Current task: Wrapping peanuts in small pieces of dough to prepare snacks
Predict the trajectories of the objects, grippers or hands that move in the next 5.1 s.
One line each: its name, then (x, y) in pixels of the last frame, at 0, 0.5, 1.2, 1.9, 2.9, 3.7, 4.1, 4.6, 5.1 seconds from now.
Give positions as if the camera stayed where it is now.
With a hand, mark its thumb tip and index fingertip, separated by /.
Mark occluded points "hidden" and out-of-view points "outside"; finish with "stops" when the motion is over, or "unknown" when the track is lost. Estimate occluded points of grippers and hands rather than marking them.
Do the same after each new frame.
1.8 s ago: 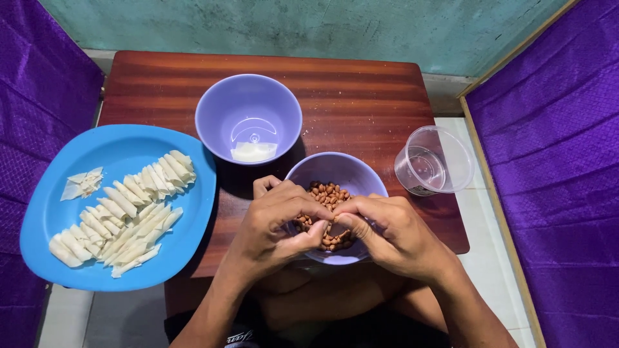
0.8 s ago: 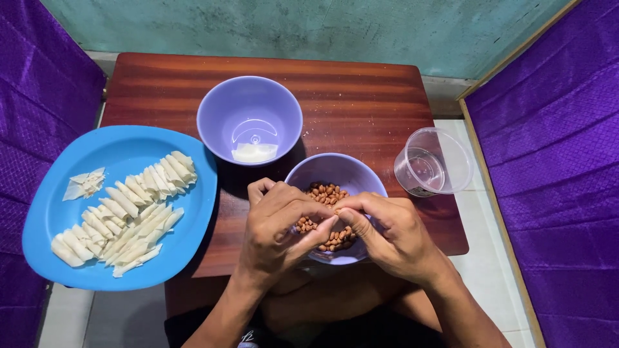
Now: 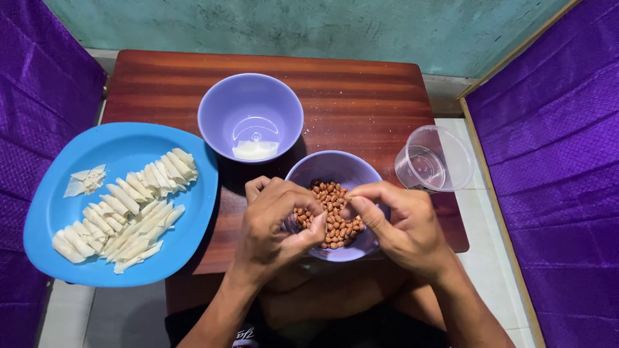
purple bowl of peanuts: (335, 205) (335, 205) (335, 205) (337, 206) (340, 214) (340, 216) stops
left hand: (328, 215)/(320, 216) (328, 212)/(323, 211) (334, 210)/(345, 191) (305, 222)/(292, 165) (304, 230)/(308, 199) stops
right hand: (353, 200)/(340, 201) (355, 201)/(350, 199) (359, 199)/(350, 198) (355, 201)/(344, 201) (340, 207)/(331, 197) (331, 189)/(319, 186) (361, 193)/(338, 173) (344, 221)/(329, 212) (357, 210)/(337, 183)

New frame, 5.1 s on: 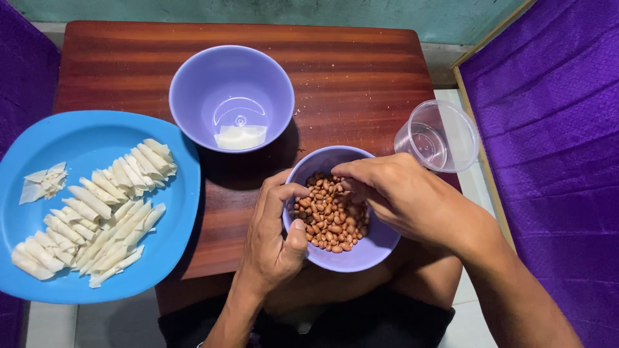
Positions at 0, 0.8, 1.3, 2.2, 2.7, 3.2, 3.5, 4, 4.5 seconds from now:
right hand: (359, 201)/(335, 172) (321, 227)/(315, 219) (327, 182)/(355, 198) (330, 181)/(356, 197) (336, 189)/(329, 178) (328, 184)/(340, 190) (326, 185)/(346, 193) (325, 187)/(339, 190) (340, 213)/(323, 197)

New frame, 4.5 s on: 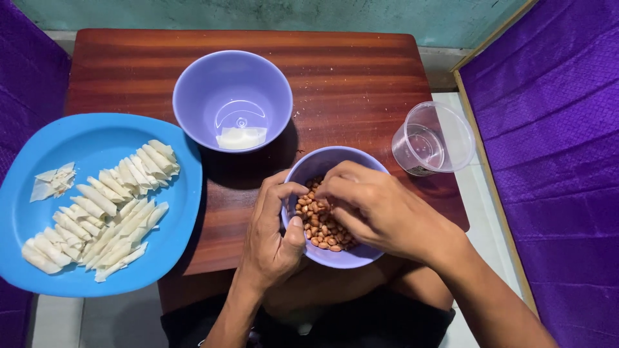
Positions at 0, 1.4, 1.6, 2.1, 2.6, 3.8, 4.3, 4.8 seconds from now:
left hand: (299, 222)/(305, 190) (356, 211)/(366, 180) (342, 214)/(343, 193) (388, 180)/(346, 203) (347, 230)/(333, 199) (360, 196)/(345, 189) (297, 213)/(267, 172) (283, 231)/(279, 190)
right hand: (337, 211)/(320, 196) (399, 209)/(394, 232) (395, 210)/(388, 231) (399, 203)/(390, 237) (394, 202)/(384, 236) (390, 203)/(384, 234) (387, 209)/(393, 208) (310, 229)/(303, 212)

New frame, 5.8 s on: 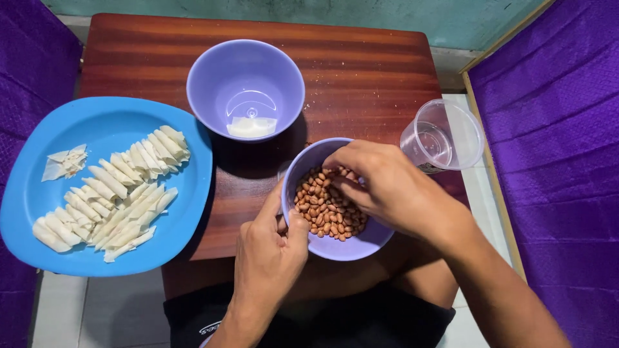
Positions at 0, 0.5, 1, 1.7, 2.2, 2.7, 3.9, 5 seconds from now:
purple bowl of peanuts: (341, 198) (342, 202) (337, 200) (333, 193) (336, 171) (334, 164) (366, 146) (358, 84)
purple bowl of dough wrappers: (246, 91) (246, 91) (246, 91) (246, 91) (246, 91) (246, 91) (246, 91) (244, 104)
left hand: (292, 220)/(286, 176) (292, 222)/(290, 181) (291, 224)/(287, 182) (287, 219)/(280, 175) (289, 190)/(284, 149) (288, 183)/(283, 142) (364, 136)/(387, 118) (282, 155)/(287, 139)
right hand: (342, 187)/(330, 163) (341, 213)/(331, 198) (355, 209)/(341, 180) (349, 203)/(335, 179) (330, 162)/(319, 145) (341, 159)/(325, 135) (416, 165)/(420, 132) (382, 136)/(390, 100)

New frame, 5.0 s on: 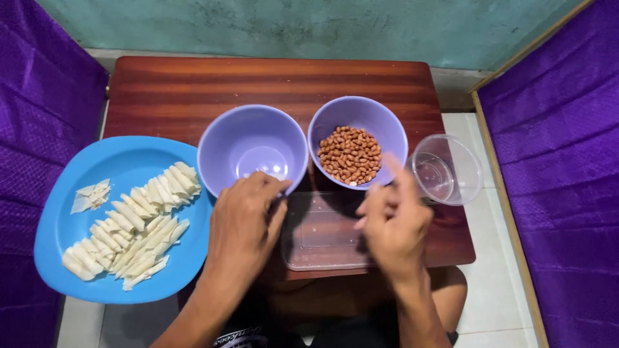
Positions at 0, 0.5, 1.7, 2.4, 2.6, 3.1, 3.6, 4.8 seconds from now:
purple bowl of dough wrappers: (252, 155) (259, 186) (263, 177) (250, 145) stops
small white dough wrapper: hidden hidden (255, 191) (307, 224) (322, 225) (313, 211) (331, 240) (340, 257)
left hand: (286, 204)/(291, 189) (245, 203)/(257, 180) (251, 182)/(241, 171) (292, 222)/(298, 207) (314, 223)/(318, 199) (303, 205)/(308, 187) (324, 238)/(329, 221) (330, 244)/(333, 219)
right hand: (378, 189)/(386, 155) (300, 224)/(289, 212) (299, 223)/(291, 205) (319, 224)/(319, 202) (332, 223)/(332, 200) (366, 195)/(369, 167) (339, 244)/(341, 213) (352, 243)/(347, 215)

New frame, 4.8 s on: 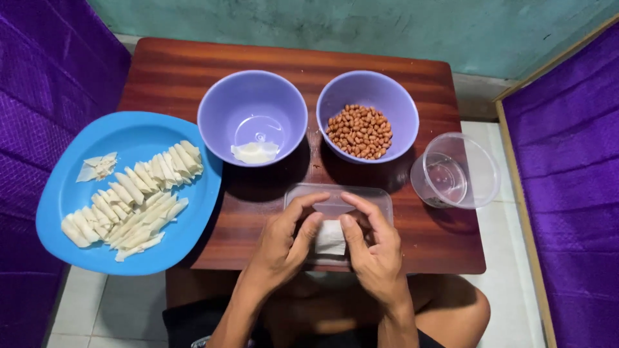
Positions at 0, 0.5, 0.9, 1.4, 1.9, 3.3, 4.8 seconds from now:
small white dough wrapper: (330, 237) (327, 231) (331, 226) (329, 237) (336, 232) (333, 219) (344, 216)
left hand: (320, 221)/(326, 197) (332, 221)/(336, 191) (322, 201)/(336, 185) (332, 210)/(337, 182) (337, 220)/(340, 178) (340, 211)/(327, 230) (343, 217)/(335, 224)
right hand: (343, 224)/(341, 196) (340, 220)/(344, 196) (341, 219)/(346, 196) (340, 223)/(343, 201) (341, 216)/(337, 215) (338, 220)/(335, 224) (349, 214)/(348, 209)

